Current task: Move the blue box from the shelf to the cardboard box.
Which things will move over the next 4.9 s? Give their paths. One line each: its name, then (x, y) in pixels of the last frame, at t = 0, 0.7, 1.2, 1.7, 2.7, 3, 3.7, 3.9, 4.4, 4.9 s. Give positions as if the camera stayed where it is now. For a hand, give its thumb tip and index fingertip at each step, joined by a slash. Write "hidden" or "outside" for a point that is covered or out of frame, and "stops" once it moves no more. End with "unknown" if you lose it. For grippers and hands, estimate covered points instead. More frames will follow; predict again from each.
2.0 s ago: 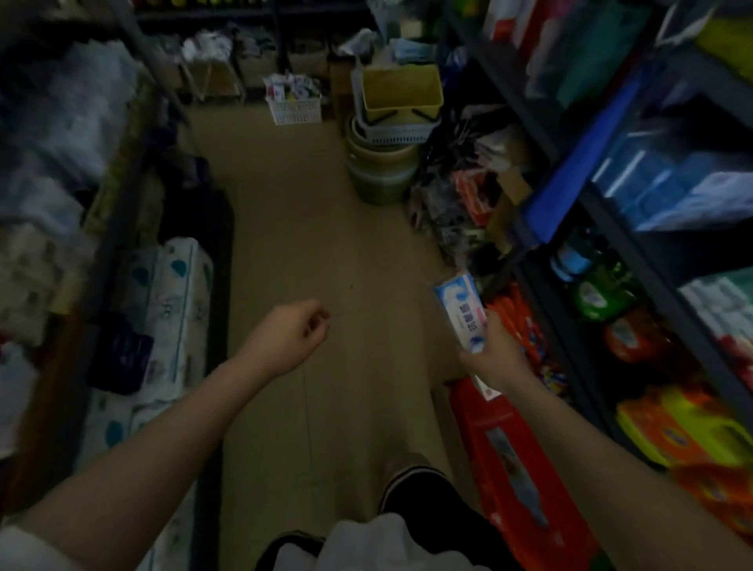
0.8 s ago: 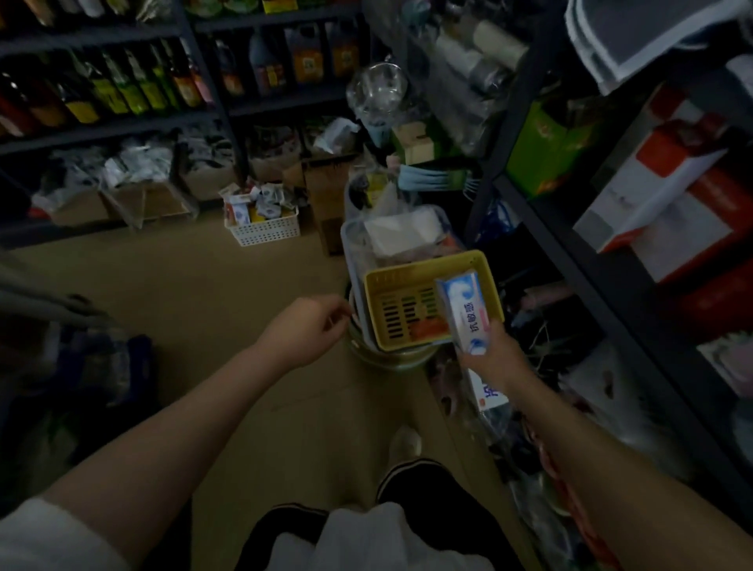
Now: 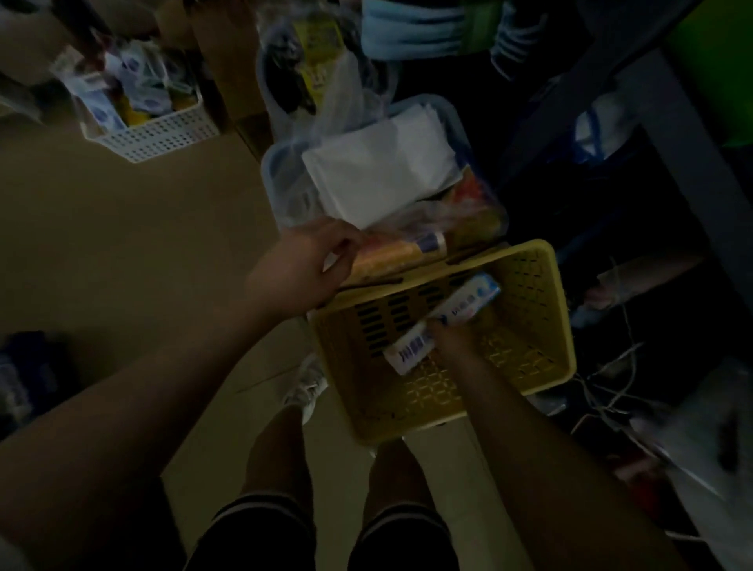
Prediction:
blue and white toothpaste box: (442, 323) (415, 334) stops
left hand: (358, 249)/(359, 251) (587, 490)/(627, 482) outside outside unknown
right hand: (422, 318)/(443, 320) outside outside unknown

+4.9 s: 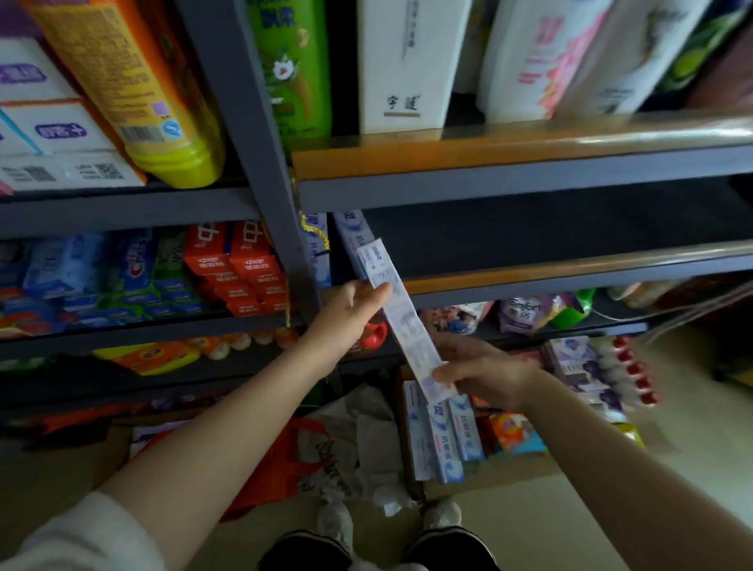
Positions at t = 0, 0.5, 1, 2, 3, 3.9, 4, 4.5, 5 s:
blue and white toothpaste box: (406, 320) (444, 337) (426, 362) outside outside outside outside outside outside
left hand: (399, 279)/(388, 285) (417, 314)/(428, 303) (410, 315)/(403, 319) outside outside outside outside outside outside
right hand: (434, 384)/(410, 355) (449, 381)/(448, 357) (421, 396)/(420, 362) outside outside outside outside outside outside

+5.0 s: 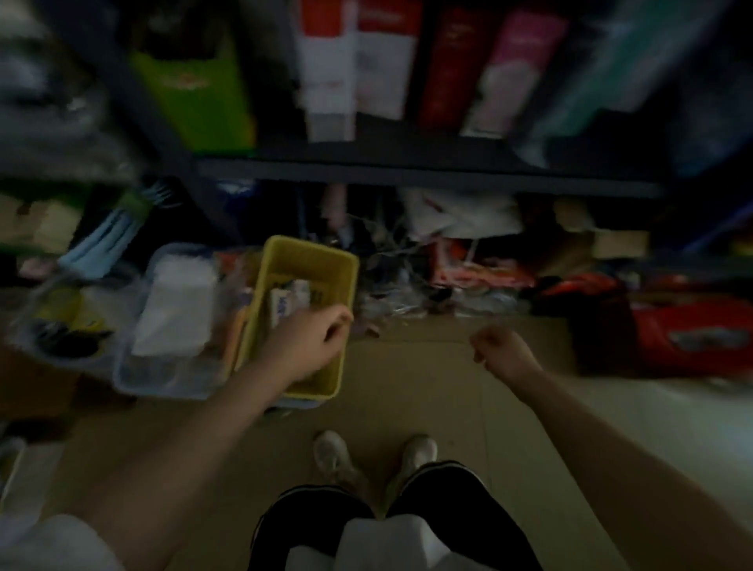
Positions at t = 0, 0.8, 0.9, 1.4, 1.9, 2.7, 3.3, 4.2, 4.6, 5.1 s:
left hand: (349, 319)/(356, 313) outside outside outside outside outside outside outside outside outside
right hand: (473, 341)/(472, 353) outside outside outside outside outside outside outside outside outside

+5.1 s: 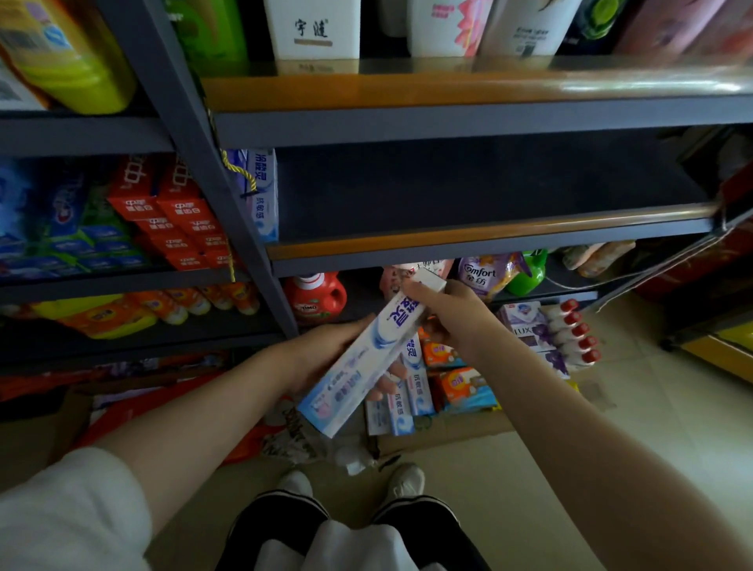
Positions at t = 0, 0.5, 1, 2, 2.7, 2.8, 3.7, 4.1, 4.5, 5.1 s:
blue and white toothpaste box: (372, 351) (362, 385) (364, 385) (375, 390) stops
blue and white toothpaste box: (264, 195) (264, 195) (264, 195) (264, 195) (318, 193) (318, 195) (394, 302) (432, 302) (446, 336) (395, 412)
left hand: (380, 316)/(406, 349) (379, 385)/(371, 379) (378, 401)/(355, 389) (230, 275)/(229, 220) (232, 278)/(244, 232) (232, 286)/(248, 247) (389, 284)/(383, 275) (445, 314)/(429, 277) (474, 365)/(455, 325) (406, 371)/(409, 380)
right hand: (403, 282)/(414, 297) (423, 334)/(420, 348) (426, 351)/(424, 356) (288, 253)/(259, 214) (297, 220)/(328, 219) (302, 199)/(329, 210) (417, 347)/(411, 329) (460, 359)/(463, 317) (474, 363)/(464, 318) (457, 399)/(449, 400)

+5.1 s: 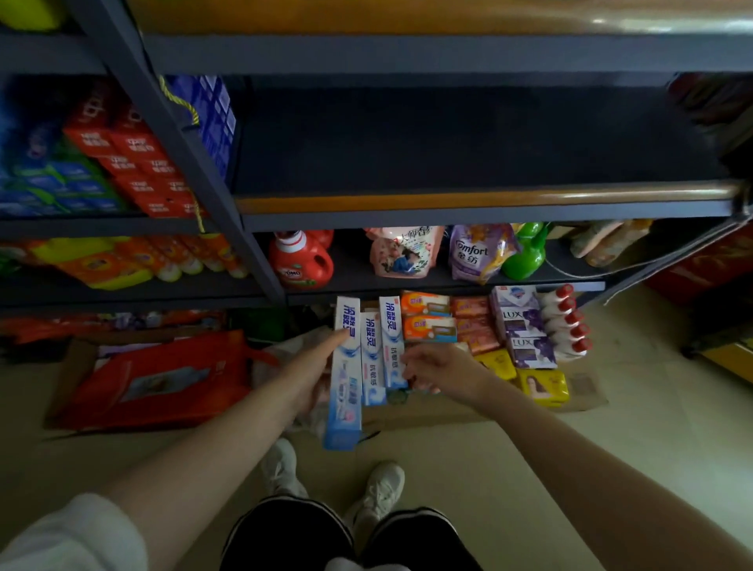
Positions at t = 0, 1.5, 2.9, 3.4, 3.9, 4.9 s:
blue and white toothpaste box: (345, 372) (273, 232) (274, 134) (269, 147) (234, 147) (232, 142)
blue and white toothpaste box: (393, 341) (388, 226) (330, 154) (312, 154) (276, 154) (268, 159)
left hand: (358, 331)/(364, 342) (273, 226)/(284, 215) (280, 152)/(274, 140) (282, 189)/(278, 182) (250, 234)/(257, 208) (344, 379)/(330, 367)
right hand: (409, 364)/(403, 366) (364, 243)/(385, 225) (306, 157)/(323, 137) (305, 173)/(303, 154) (274, 178)/(281, 175) (373, 373)/(386, 364)

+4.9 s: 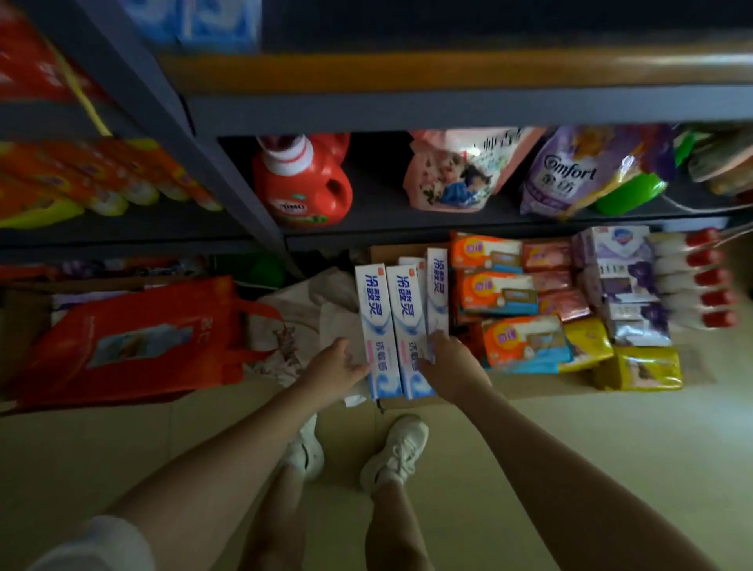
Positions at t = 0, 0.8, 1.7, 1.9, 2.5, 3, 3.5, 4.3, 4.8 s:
blue and white toothpaste box: (378, 331) (366, 321) outside outside outside outside outside outside outside
blue and white toothpaste box: (409, 331) (406, 322) outside outside outside outside outside outside outside
left hand: (373, 363)/(351, 341) (365, 359)/(361, 360) (225, 12)/(243, 46) outside outside outside outside outside (315, 115)/(323, 43)
right hand: (416, 357)/(431, 340) (395, 384)/(420, 356) (429, 56)/(424, 102) outside/(439, 27) outside outside outside/(424, 13) outside (433, 33)/(412, 14)

